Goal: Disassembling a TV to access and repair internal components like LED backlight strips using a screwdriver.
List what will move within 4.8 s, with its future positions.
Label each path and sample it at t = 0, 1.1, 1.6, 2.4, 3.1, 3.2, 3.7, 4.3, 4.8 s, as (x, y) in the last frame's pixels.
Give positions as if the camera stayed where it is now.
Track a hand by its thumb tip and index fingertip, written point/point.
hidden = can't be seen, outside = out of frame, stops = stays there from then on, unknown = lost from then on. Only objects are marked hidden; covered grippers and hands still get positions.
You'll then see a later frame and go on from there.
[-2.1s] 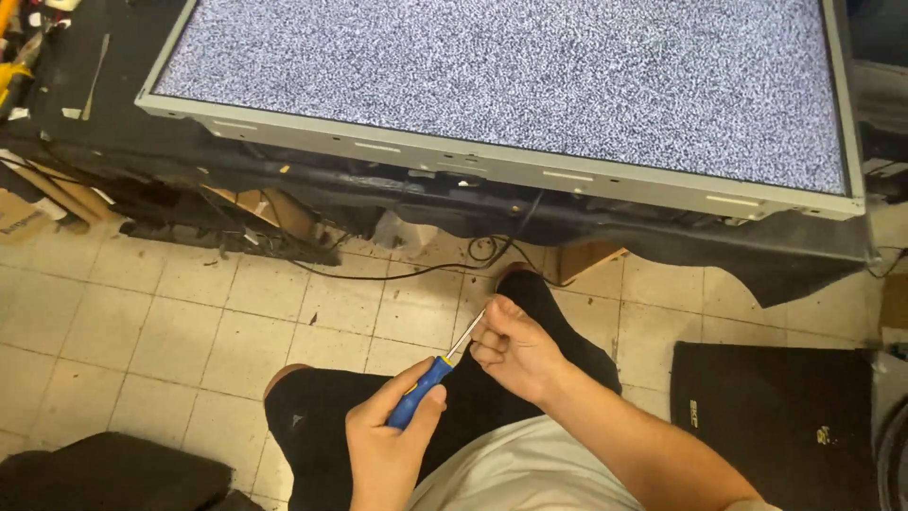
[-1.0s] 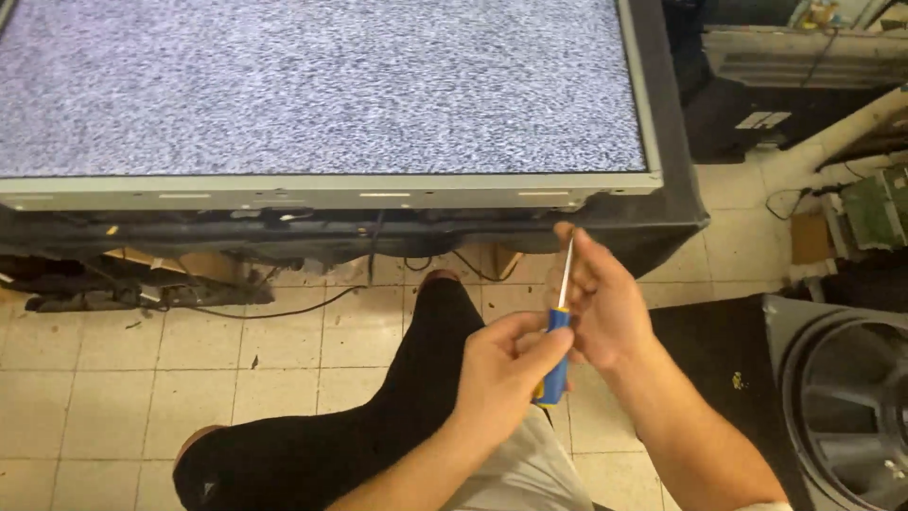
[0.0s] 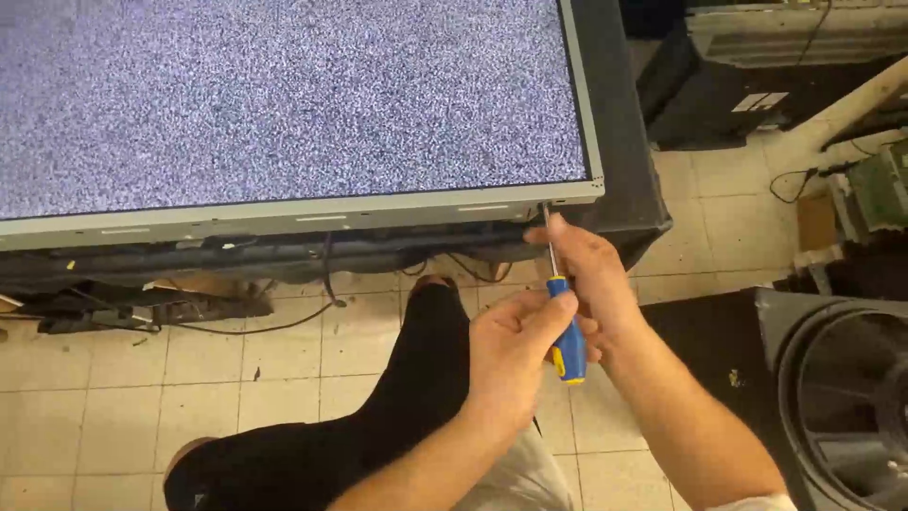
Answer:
blue and yellow screwdriver: (560, 301) (557, 296) (555, 298) (554, 308) (591, 310) (584, 314) (583, 307) (567, 308) (566, 303)
left hand: (572, 296)/(579, 315) (571, 370)/(538, 310) (558, 341)/(539, 346) (545, 288)/(581, 295) (563, 293)/(588, 288) (559, 280)/(591, 276) (562, 233)/(571, 251) (560, 231)/(562, 248) (563, 230)/(570, 247)
right hand: (558, 216)/(527, 244) (556, 236)/(538, 264) (546, 237)/(553, 265) (545, 403)/(567, 367) (594, 385)/(642, 355) (612, 357)/(596, 400) (595, 374)/(570, 401) (590, 342)/(570, 382) (591, 335)/(560, 373)

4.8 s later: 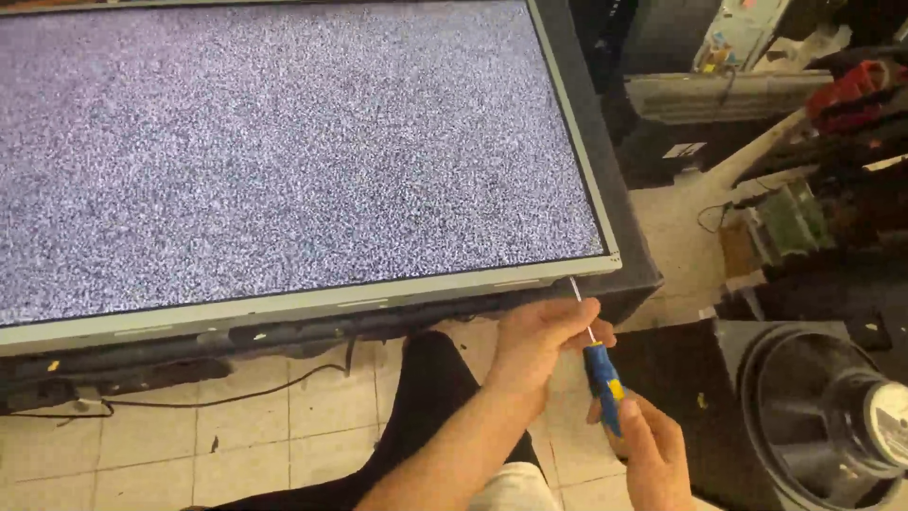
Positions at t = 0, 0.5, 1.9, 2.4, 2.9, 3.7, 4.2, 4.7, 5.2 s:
blue and yellow screwdriver: (599, 366) (605, 365) (570, 377) (442, 404) (537, 263) (706, 244) (696, 178) (836, 75) (859, 81)
left hand: (596, 302)/(599, 315) (595, 299)/(598, 313) (575, 319)/(569, 342) (439, 374)/(459, 397) (561, 231)/(561, 289) (685, 217)/(702, 229) (715, 158)/(663, 159) (848, 54)/(785, 70) (862, 64)/(821, 90)
right hand: (623, 394)/(594, 431) (646, 386)/(619, 425) (597, 415)/(570, 424) (684, 308)/(658, 289) (671, 226)/(630, 239) (676, 118)/(704, 108) (656, 90)/(704, 94) (765, 42)/(753, 84) (783, 67)/(777, 97)

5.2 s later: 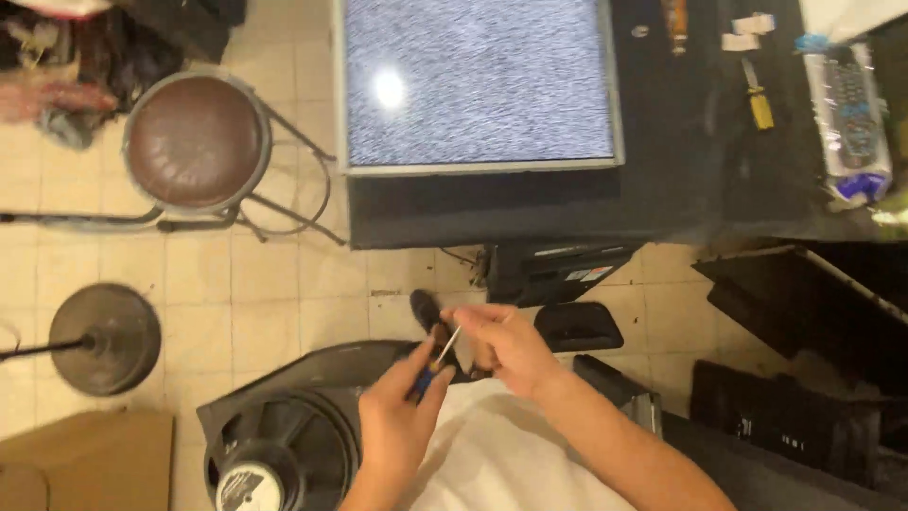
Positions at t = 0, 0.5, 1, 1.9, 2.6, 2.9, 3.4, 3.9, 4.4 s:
blue and yellow screwdriver: (433, 368) (378, 254) (374, 231) stops
left hand: (448, 375)/(432, 338) (375, 250)/(381, 250) (370, 227)/(375, 228) (375, 221)/(363, 220) (386, 237)/(363, 231) (355, 261)/(399, 256) (338, 267)/(388, 266) (357, 257)/(365, 266) (375, 251)/(367, 243)
right hand: (459, 314)/(444, 320) (379, 201)/(372, 198) (370, 185)/(362, 180) (363, 198)/(378, 214) (368, 197)/(380, 209) (370, 195)/(365, 205) (370, 198)/(365, 208) stops

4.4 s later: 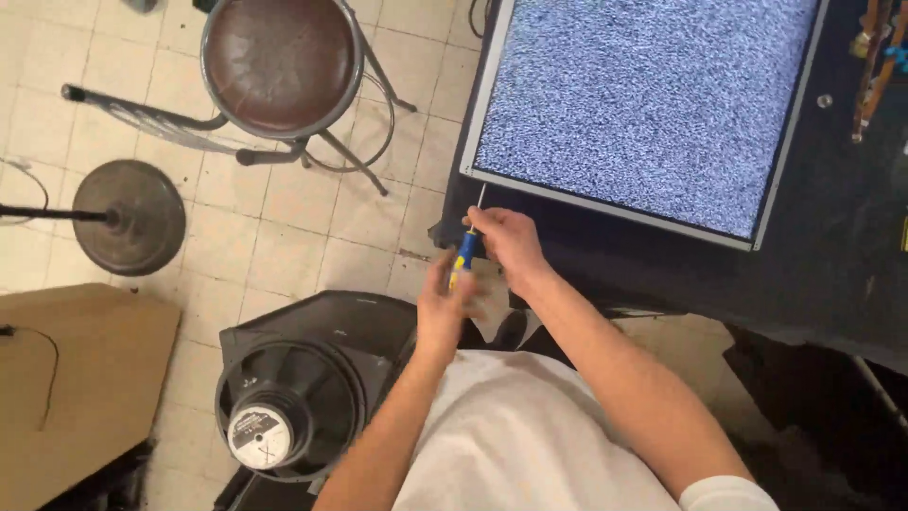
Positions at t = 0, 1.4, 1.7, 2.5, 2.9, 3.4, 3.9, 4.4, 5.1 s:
blue and yellow screwdriver: (468, 243) (461, 249) (455, 254) (461, 249) (620, 372) (660, 381) (668, 359) (708, 307) (707, 307)
left hand: (468, 268)/(453, 249) (458, 234)/(479, 237) (452, 232)/(470, 240) (471, 236)/(460, 234) (649, 356)/(623, 343) (673, 394)/(653, 374) (681, 366)/(663, 350) (717, 307)/(701, 300) (709, 298)/(706, 297)
right hand: (471, 210)/(466, 220) (839, 407)/(852, 383) outside (812, 338)/(793, 325) (762, 313)/(742, 314) (713, 343)/(688, 339) (711, 311)/(689, 310) (726, 266)/(701, 247) (723, 266)/(703, 246)

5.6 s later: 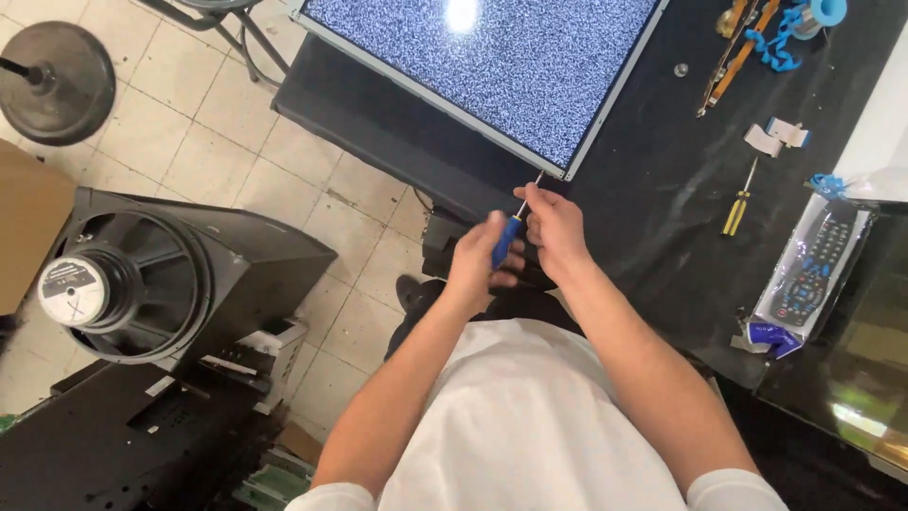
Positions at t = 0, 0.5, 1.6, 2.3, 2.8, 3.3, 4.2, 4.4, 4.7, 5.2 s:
blue and yellow screwdriver: (512, 226) (511, 227) (511, 223) (514, 228) (512, 225) (509, 227) (566, 156) (576, 155) (599, 168) (652, 136)
left hand: (498, 211)/(512, 227) (520, 266)/(479, 226) (508, 250)/(482, 233) (481, 237)/(507, 251) (515, 257)/(498, 245) (506, 249)/(495, 246) (558, 132)/(557, 130) (569, 128)/(572, 126) (590, 138)/(593, 134) (659, 103)/(650, 100)
right hand: (527, 182)/(517, 194) (520, 192)/(518, 201) (521, 191)/(514, 200) (524, 193)/(508, 197) (523, 193)/(507, 193) (556, 231)/(541, 216) (573, 222)/(563, 214) (567, 229)/(558, 220) (583, 235)/(575, 224) (616, 202)/(611, 191)

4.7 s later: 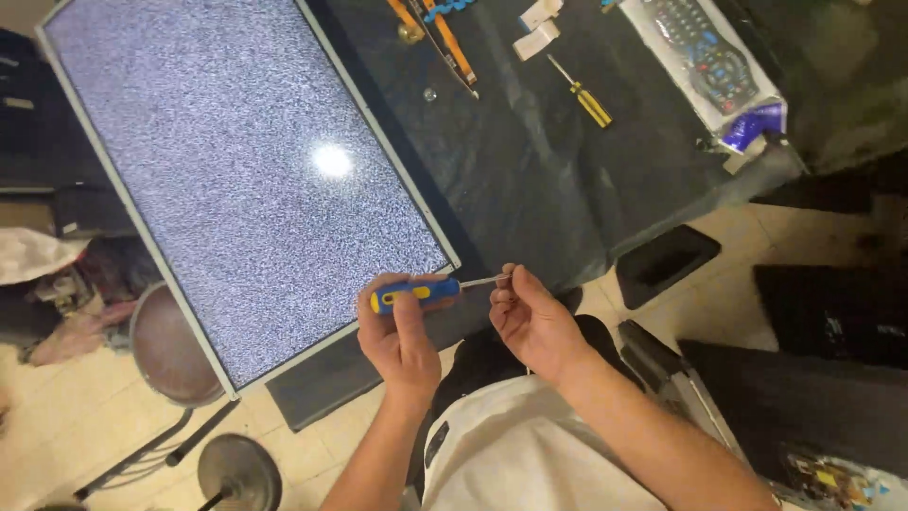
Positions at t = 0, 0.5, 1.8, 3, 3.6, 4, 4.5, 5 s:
blue and yellow screwdriver: (437, 290) (443, 212) (505, 179) (510, 203) (508, 220) (510, 222) stops
left hand: (403, 296)/(408, 277) (410, 212)/(411, 199) (521, 173)/(524, 173) (516, 212)/(503, 212) (480, 245)/(473, 239) (488, 230)/(474, 246) (410, 182)/(394, 171) (410, 178)/(410, 168)
right hand: (519, 270)/(506, 268) (506, 225)/(495, 220) (449, 278)/(454, 271) (542, 209)/(536, 197) (515, 193)/(542, 212) (541, 210)/(534, 216) (531, 214)/(550, 232) (532, 214)/(551, 234)

